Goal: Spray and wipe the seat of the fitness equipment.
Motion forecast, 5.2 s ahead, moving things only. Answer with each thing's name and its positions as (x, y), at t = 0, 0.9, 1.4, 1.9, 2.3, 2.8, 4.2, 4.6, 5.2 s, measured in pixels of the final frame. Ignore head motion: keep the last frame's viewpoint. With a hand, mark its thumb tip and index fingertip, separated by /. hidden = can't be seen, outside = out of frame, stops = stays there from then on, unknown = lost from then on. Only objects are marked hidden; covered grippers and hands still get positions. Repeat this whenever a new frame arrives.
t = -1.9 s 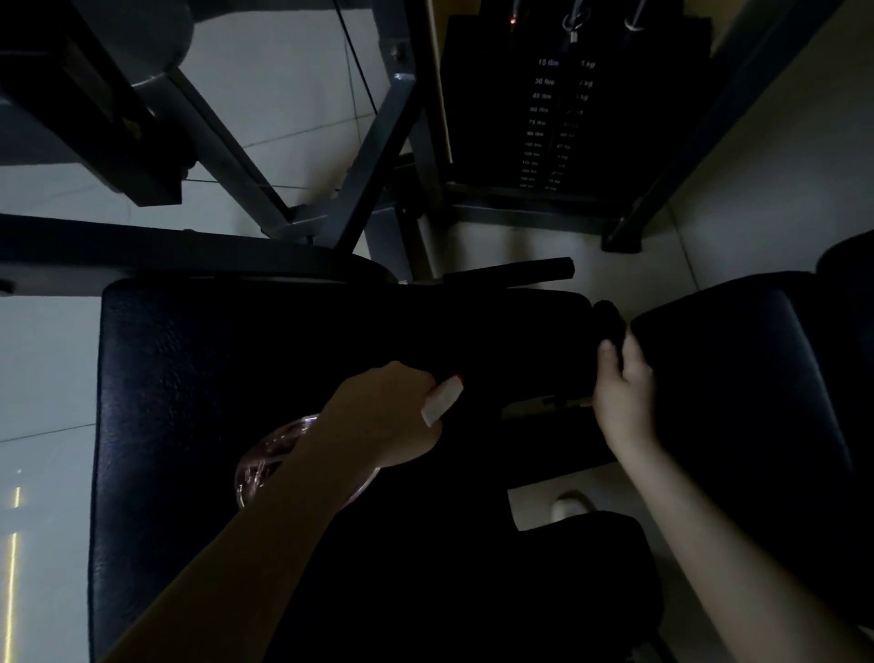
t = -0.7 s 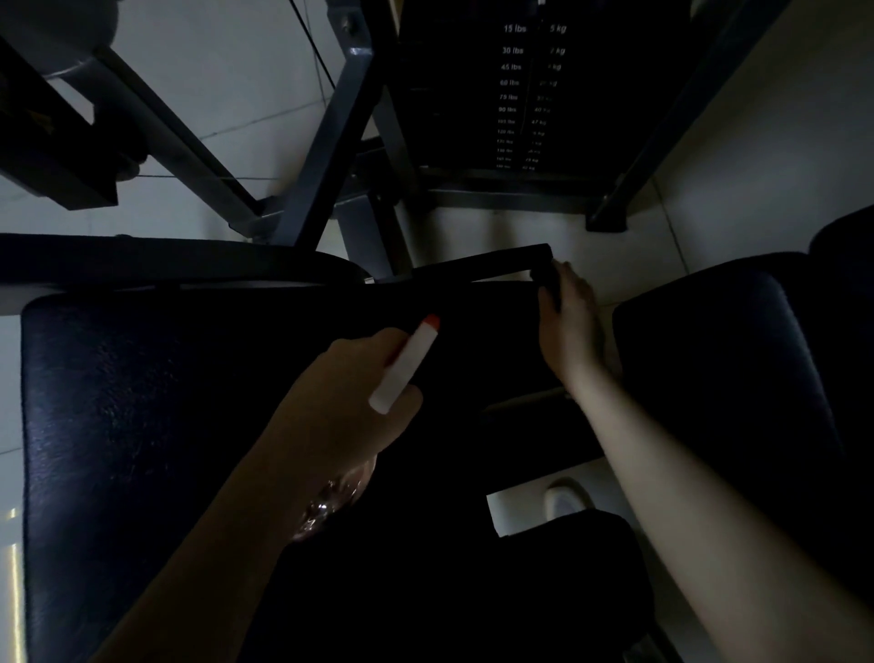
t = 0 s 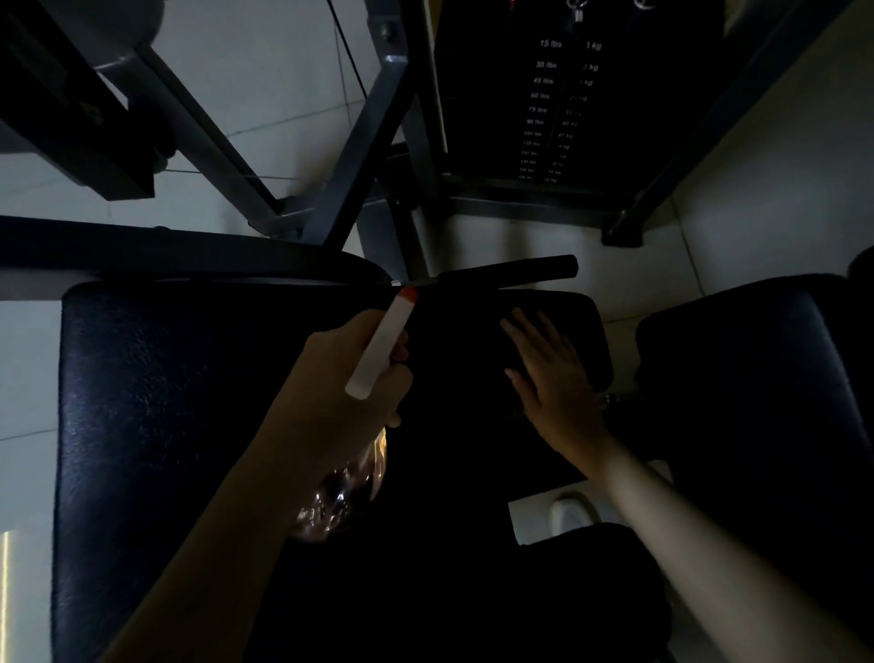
pink spray bottle with white and red nozzle: (355, 431) (307, 441) (268, 447) (229, 452) (234, 460) (243, 466) (273, 608) (279, 615) (290, 628)
black cleaning cloth: (535, 349) (516, 353) (493, 347) (470, 340) (442, 397) (478, 378) (482, 440) (480, 444) (494, 446)
left hand: (407, 360)/(412, 347) (346, 380)/(364, 355) unknown
right hand: (505, 362)/(501, 320) (488, 370)/(475, 322) unknown

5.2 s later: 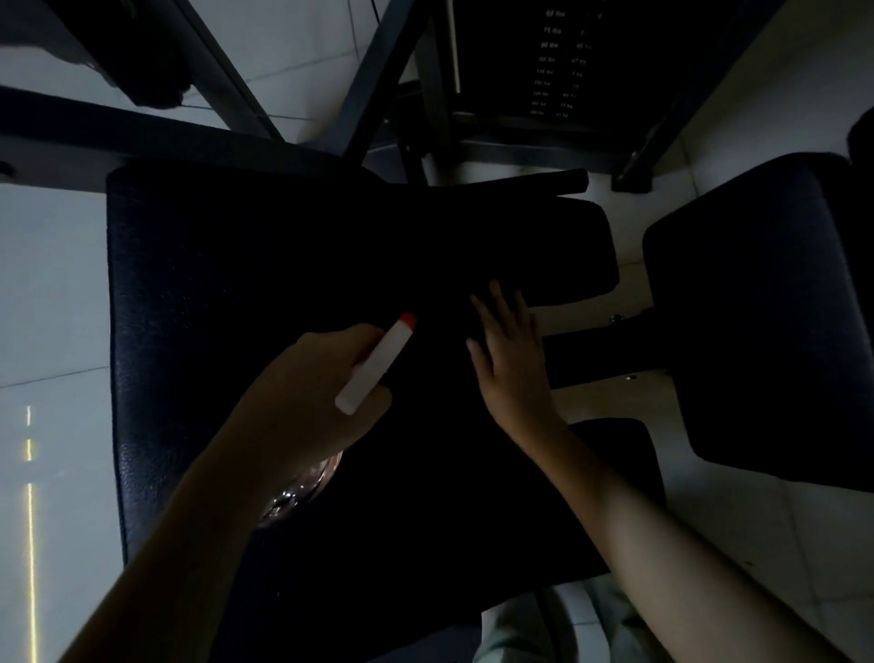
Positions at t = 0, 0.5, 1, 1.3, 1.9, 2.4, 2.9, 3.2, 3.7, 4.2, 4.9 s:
pink spray bottle with white and red nozzle: (328, 433) (325, 446) (406, 471) (520, 468) (628, 385) (661, 410) (624, 429) (625, 439) (580, 448) (583, 419) (593, 412)
black cleaning cloth: (505, 328) (529, 426) (616, 426) (814, 365) outside outside outside outside outside outside (728, 225)
left hand: (391, 387)/(401, 357) (404, 401)/(408, 374) (495, 424)/(504, 381) (588, 419)/(600, 377) (695, 315)/(677, 294) (732, 350)/(771, 313) (760, 416)/(746, 389) (750, 413)/(745, 371) (692, 458)/(676, 439) (671, 358)/(650, 339) (646, 317)/(634, 345)
right hand: (467, 336)/(466, 293) (481, 451)/(482, 404) (619, 432)/(604, 416) (795, 362)/(788, 326) outside outside outside outside outside outside (699, 246)/(675, 190)

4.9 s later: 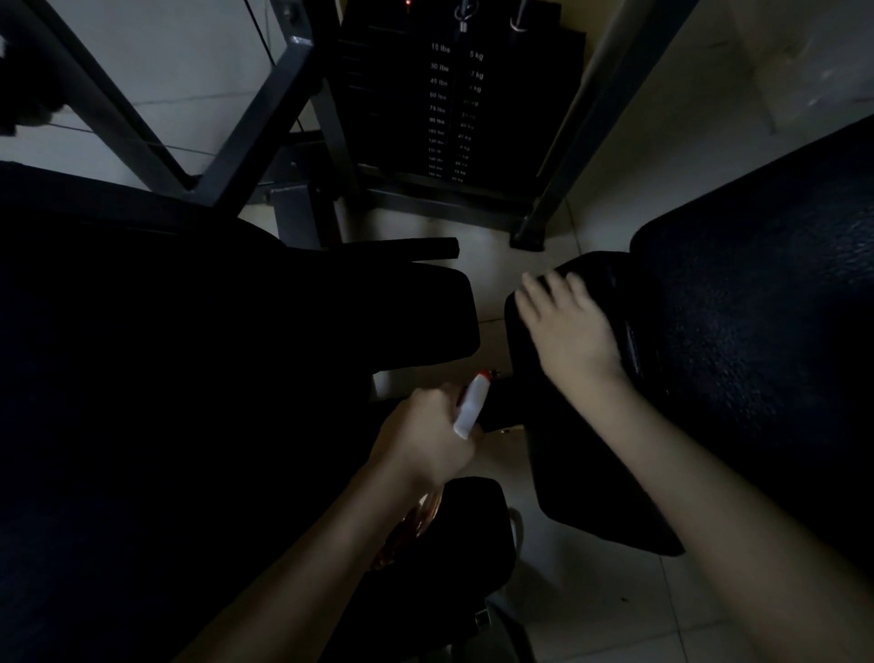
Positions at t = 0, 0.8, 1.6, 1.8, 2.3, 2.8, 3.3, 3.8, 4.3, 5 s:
pink spray bottle with white and red nozzle: (426, 485) (414, 476) (407, 476) (409, 474) (412, 479) (416, 483) (414, 487) (415, 498) stops
black cleaning cloth: (557, 306) (521, 311) (531, 361) (575, 338) (615, 376) (574, 397) (565, 448) (624, 466) (549, 456) (551, 501)
left hand: (478, 391)/(470, 417) (452, 396)/(453, 385) (447, 394)/(454, 347) (450, 393)/(457, 348) (461, 401)/(464, 358) (457, 407)/(460, 413) (456, 417)/(463, 390) (458, 424)/(459, 427) (458, 430)/(453, 438) (459, 440)/(456, 423)
right hand: (536, 322)/(516, 272) (509, 339)/(484, 296) (520, 379)/(493, 347) (554, 349)/(521, 304) (594, 400)/(579, 364) (573, 444)/(545, 395) (550, 461)/(535, 420) (622, 487)/(590, 434) (524, 480)/(508, 433) (541, 534)/(511, 491)

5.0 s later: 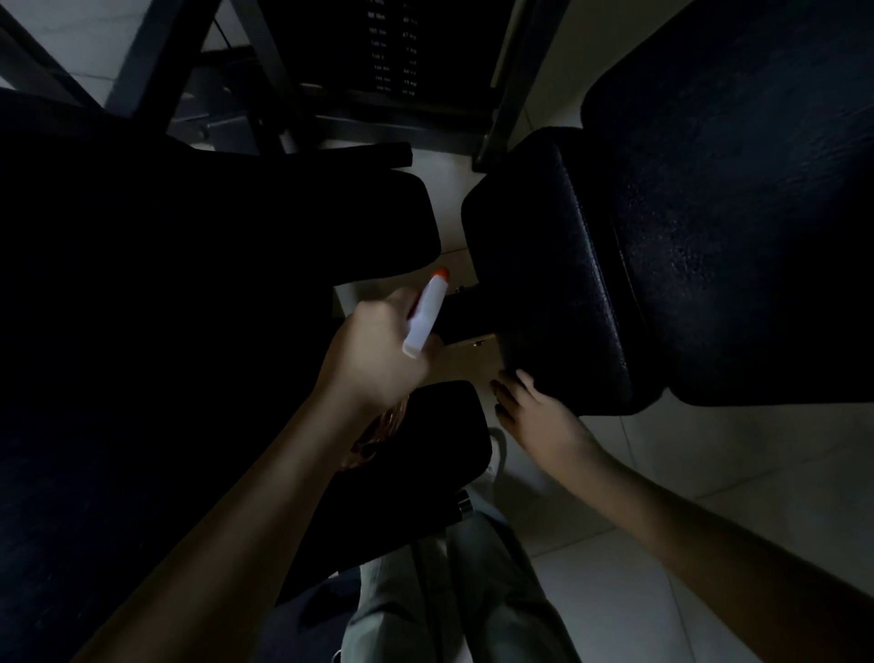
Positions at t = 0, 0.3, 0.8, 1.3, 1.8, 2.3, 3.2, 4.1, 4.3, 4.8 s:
pink spray bottle with white and red nozzle: (388, 390) (393, 395) (394, 410) (462, 460) (798, 423) outside outside outside outside outside
black cleaning cloth: (522, 394) (562, 401) (633, 401) outside outside hidden outside hidden hidden outside
left hand: (422, 331)/(418, 315) (429, 333)/(422, 311) (458, 356)/(445, 320) (533, 407)/(516, 364) outside unknown
right hand: (514, 424)/(483, 390) (543, 429)/(511, 389) (643, 451)/(598, 398) outside outside unknown

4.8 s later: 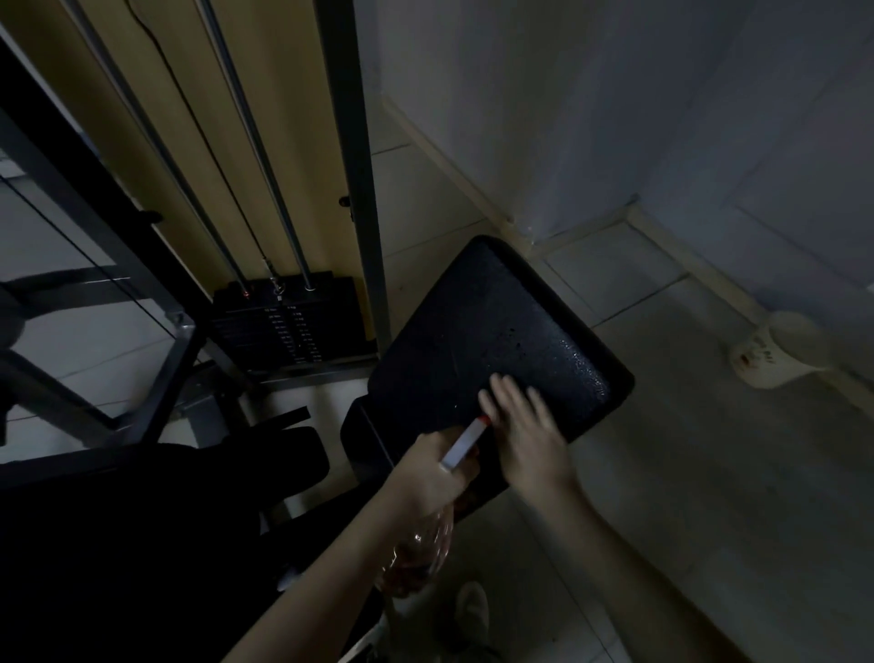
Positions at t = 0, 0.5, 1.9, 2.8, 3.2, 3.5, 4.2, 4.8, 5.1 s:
pink spray bottle with white and red nozzle: (427, 515) (399, 509) (390, 448) (364, 448) (373, 458) (393, 488) (385, 545) (363, 501) (356, 499)
black cleaning cloth: (516, 413) (543, 363) (501, 287) (437, 316) (483, 283) (486, 294) (494, 367) (447, 327) (403, 342)
left hand: (477, 458)/(489, 440) (447, 445)/(453, 429) (419, 383)/(414, 396) (387, 383)/(384, 394) (394, 390)/(397, 369) (425, 432)/(428, 417) (432, 483)/(433, 456) (391, 448)/(385, 442) (374, 448)/(365, 450)
right hand: (501, 435)/(494, 387) (544, 395)/(535, 334) (476, 309)/(464, 253) (411, 328)/(401, 292) (476, 307)/(457, 265) (476, 317)/(457, 276) (489, 391)/(465, 350) (435, 343)/(420, 302) (379, 358)/(369, 324)

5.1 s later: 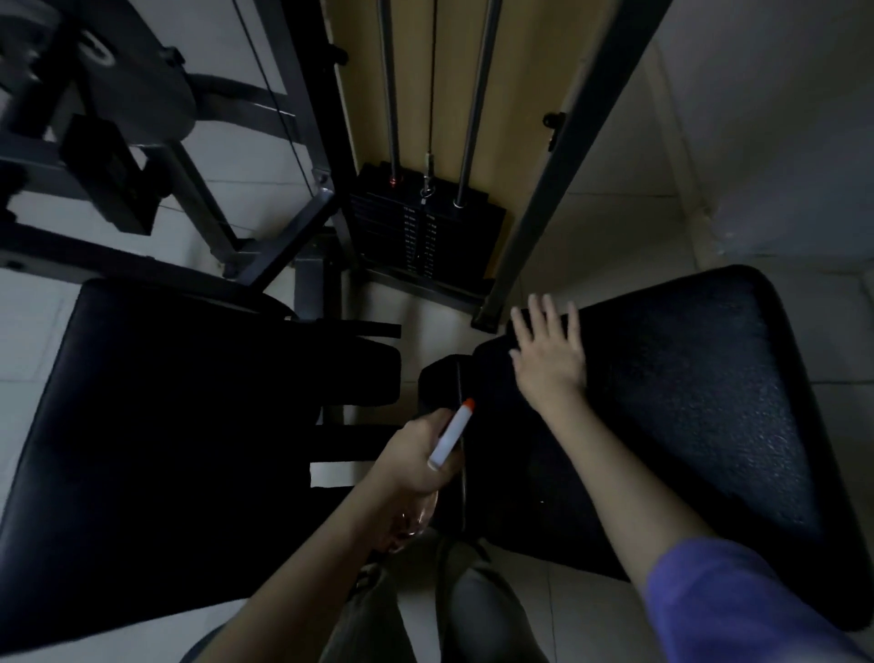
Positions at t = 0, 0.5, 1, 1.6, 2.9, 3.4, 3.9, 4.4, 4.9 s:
pink spray bottle with white and red nozzle: (421, 489) (404, 496) (402, 496) (406, 512) (373, 538) (386, 498) (397, 462) (373, 455) (369, 476)
black cleaning cloth: (545, 335) (558, 333) (581, 381) (592, 419) (619, 516) (593, 488) (559, 419) (510, 405) (482, 393)
left hand: (463, 448)/(451, 440) (448, 451)/(436, 438) (450, 456)/(443, 435) (456, 476)/(450, 462) (452, 530)/(463, 503) (464, 479)/(455, 471) (441, 423)/(435, 415) (411, 417)/(403, 413) (418, 431)/(410, 419)
right hand: (509, 339)/(517, 294) (530, 348)/(522, 295) (567, 410)/(550, 351) (569, 433)/(558, 375) (595, 520)/(596, 461) (572, 492)/(574, 438) (552, 434)/(543, 383) (497, 416)/(485, 372) (469, 402)/(456, 369)

